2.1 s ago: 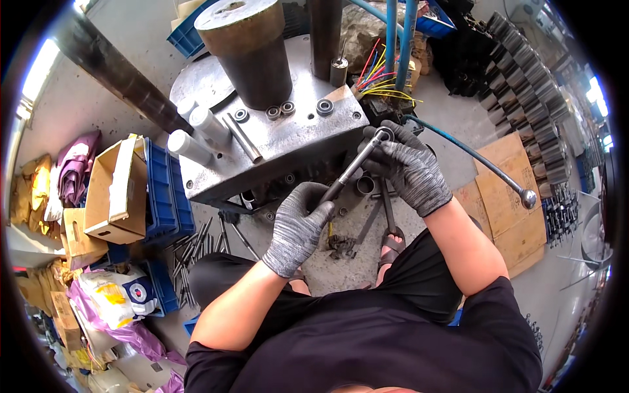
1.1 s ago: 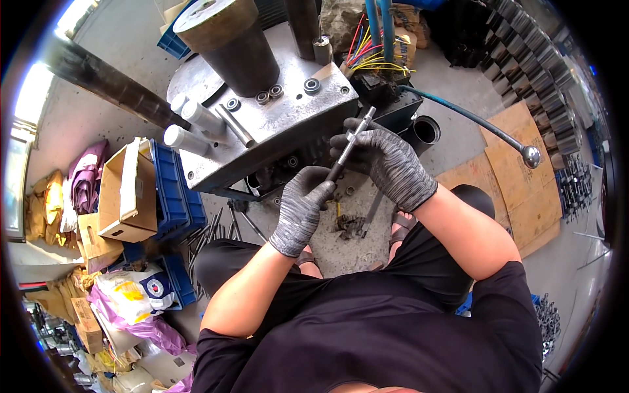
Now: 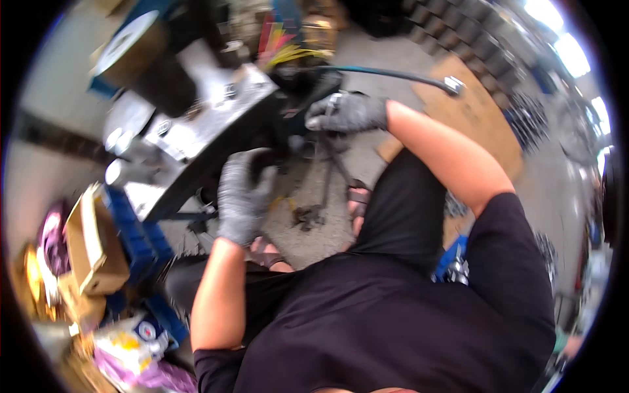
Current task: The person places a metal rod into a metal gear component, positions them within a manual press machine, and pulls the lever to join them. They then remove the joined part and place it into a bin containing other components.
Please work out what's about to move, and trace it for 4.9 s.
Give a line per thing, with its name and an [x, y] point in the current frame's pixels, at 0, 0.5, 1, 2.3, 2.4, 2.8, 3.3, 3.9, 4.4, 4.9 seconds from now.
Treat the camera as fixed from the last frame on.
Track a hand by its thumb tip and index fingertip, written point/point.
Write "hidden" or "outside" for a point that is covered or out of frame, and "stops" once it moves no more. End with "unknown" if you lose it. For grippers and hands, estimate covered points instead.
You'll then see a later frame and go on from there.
stepped steel shaft: [326, 114] [452, 187] [441, 221] [436, 212] [431, 203] [446, 205] [400, 189] [230, 143] [236, 177] [216, 165]
round metal gear: hidden [419, 205] [419, 205] [421, 214] [410, 210] [422, 218] [394, 209] [291, 178] [300, 207] [271, 187]
blue press lever with chrome ball knob: [388, 73] [388, 73] [388, 73] [388, 73] [388, 73] [388, 73] [388, 73] [388, 73] [357, 70] [359, 72]
left hand: [269, 169]/[266, 153] [264, 187]/[263, 172] [276, 197]/[277, 187] [270, 221]/[270, 213] [268, 223]/[268, 215] [275, 221]/[274, 212] [291, 216]/[287, 206] [279, 155]/[274, 149] [281, 191]/[282, 191] [245, 172]/[254, 173]
right hand: [313, 127]/[311, 122] [452, 182]/[446, 187] [452, 215]/[444, 217] [428, 211]/[429, 213] [421, 204]/[422, 209] [421, 205]/[419, 208] [413, 198]/[416, 197] [302, 165]/[299, 151] [402, 80]/[391, 63] [390, 89]/[378, 65]

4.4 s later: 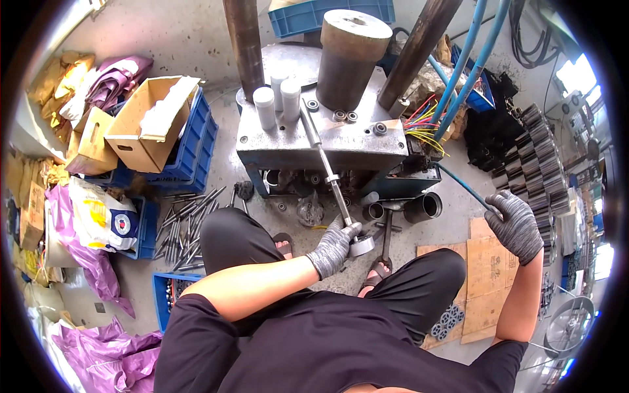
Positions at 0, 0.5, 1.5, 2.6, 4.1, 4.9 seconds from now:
stepped steel shaft: [335, 188] [326, 166] outside outside outside outside
round metal gear: [361, 246] [348, 216] [346, 14] [346, 18] [354, 21] [349, 20]
blue press lever with chrome ball knob: [470, 189] [470, 190] [503, 177] [477, 190] [461, 210] [483, 187]
left hand: [359, 224]/[358, 225] [343, 190]/[345, 196] [346, 2]/outside outside outside outside
right hand: [491, 213]/[492, 200] [482, 214]/[484, 196] [526, 159]/[537, 153] [491, 219]/[489, 206] [461, 261]/[461, 256] [503, 192]/[505, 179]

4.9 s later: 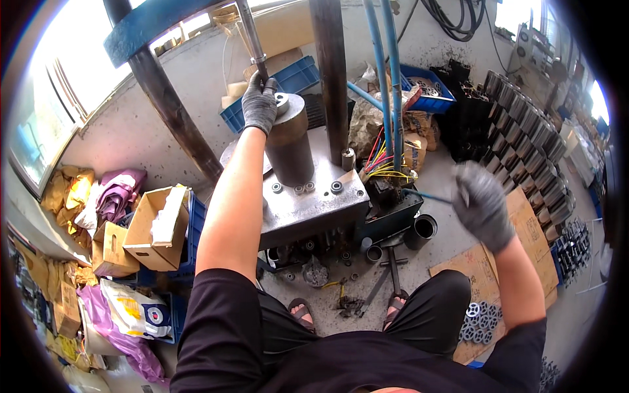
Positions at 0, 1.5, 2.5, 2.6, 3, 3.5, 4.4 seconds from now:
stepped steel shaft: [258, 57] [260, 60] [262, 67] stops
blue press lever with chrome ball knob: [439, 199] [438, 225] [438, 221] [438, 221] [438, 222] [439, 224] [432, 154]
left hand: [271, 82]/[266, 77] [271, 80]/[270, 75] [258, 71]/[271, 80] [256, 71]/[271, 81] [256, 71]/[271, 82] stops
right hand: [459, 195]/[455, 182] [448, 270]/[452, 265] [453, 262]/[451, 254] [451, 264]/[450, 257] [450, 263]/[451, 258] [450, 269]/[450, 263] [427, 87]/[430, 84]

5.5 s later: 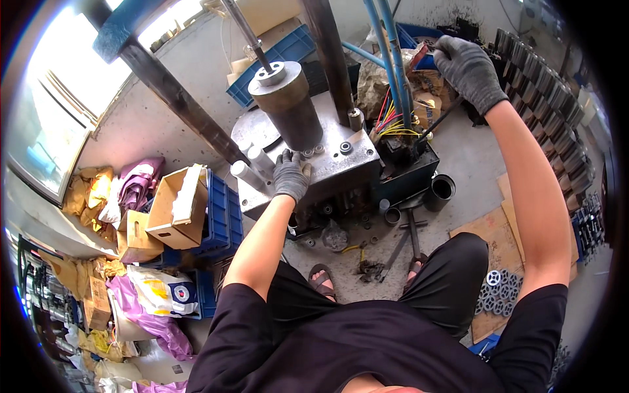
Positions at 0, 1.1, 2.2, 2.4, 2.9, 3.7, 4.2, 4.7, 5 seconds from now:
stepped steel shaft: [255, 45] [255, 45] [225, 54] [228, 49] [245, 34] [257, 29] [259, 24] stops
round metal gear: [271, 74] [271, 74] [265, 62] [262, 62] [271, 54] [276, 54] stops
blue press lever with chrome ball knob: [445, 115] [465, 163] [465, 163] [443, 152] [450, 108] [442, 157] [450, 177] [450, 176] [449, 181]
small ball bearing: [285, 155] [263, 95] [285, 73] stops
left hand: [308, 164]/[298, 151] [280, 93]/[279, 84] [214, 41]/[220, 46] [224, 34]/[225, 42] [242, 16]/[244, 25] [263, 11]/[263, 20] stops
right hand: [435, 51]/[441, 51] [354, 181]/[361, 171] [346, 133]/[343, 117] [444, 172]/[444, 155] [428, 49]/[428, 33] [456, 187]/[454, 166] [461, 230]/[465, 223] [463, 227]/[463, 217] [463, 235]/[467, 227]

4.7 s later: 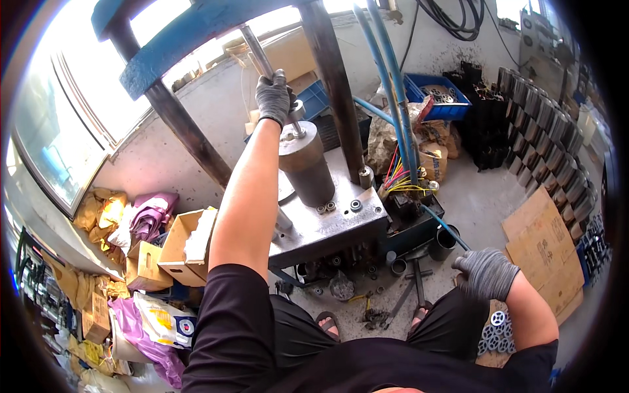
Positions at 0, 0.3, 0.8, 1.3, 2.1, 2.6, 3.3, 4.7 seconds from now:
stepped steel shaft: [275, 82] [273, 83] [273, 85] [273, 86] [273, 84] [276, 86] [276, 87] [270, 97]
round metal gear: [294, 111] [292, 112] [292, 113] [291, 113] [293, 112] [295, 112] [295, 112] [298, 128]
blue press lever with chrome ball knob: [449, 231] [449, 236] [447, 228] [445, 206] [447, 233] [449, 231] [451, 232] [443, 178]
left hand: [280, 70]/[280, 80] [279, 70]/[279, 80] [279, 70]/[279, 80] [280, 70]/[279, 80] [280, 71]/[281, 81] [282, 70]/[282, 80] [282, 70]/[282, 81] [270, 93]/[280, 94]
right hand: [460, 278]/[461, 269] [460, 285]/[465, 277] [460, 273]/[464, 267] [460, 191]/[458, 180] [457, 283]/[464, 276] [461, 280]/[466, 275] [463, 279]/[466, 273] [435, 123]/[436, 114]

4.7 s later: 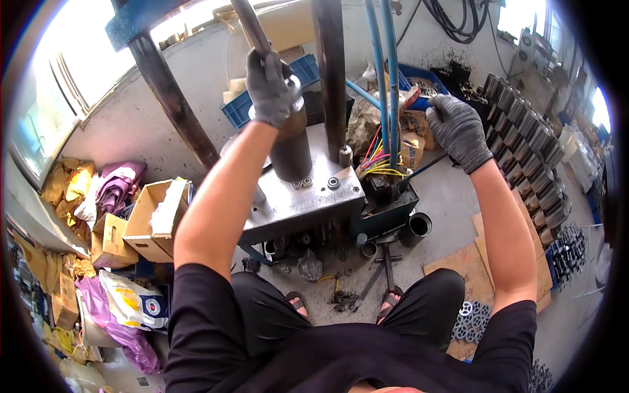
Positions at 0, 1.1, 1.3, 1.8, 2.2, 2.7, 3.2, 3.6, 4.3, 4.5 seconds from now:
stepped steel shaft: [267, 59] [338, 247] [337, 241] [316, 240] [330, 257] [359, 261] [320, 248] [316, 250] [319, 241] [329, 234]
round metal gear: [289, 95] [351, 268] [347, 267] [320, 255] [336, 261] [362, 247] [323, 256] [326, 258] [325, 245] [335, 237]
blue press lever with chrome ball knob: [429, 165] [442, 211] stops
small ball bearing: hidden [369, 291] [358, 288] [362, 263] [365, 245] [368, 222] hidden hidden hidden hidden
left hand: [266, 55]/[276, 58] [325, 217]/[337, 227] [338, 225]/[342, 221] [327, 242]/[320, 229] [348, 264]/[344, 249] [336, 249]/[344, 233] [329, 250]/[328, 239] [328, 253]/[326, 243] [309, 233]/[307, 220] [297, 230]/[294, 205]
right hand: [431, 111]/[433, 103] [384, 239]/[382, 225] [361, 234]/[343, 239] [349, 264]/[340, 274] [353, 245]/[324, 265] [365, 241]/[357, 234] [340, 282]/[339, 263] [337, 269]/[341, 254] [335, 259]/[342, 244] [351, 256]/[360, 241]

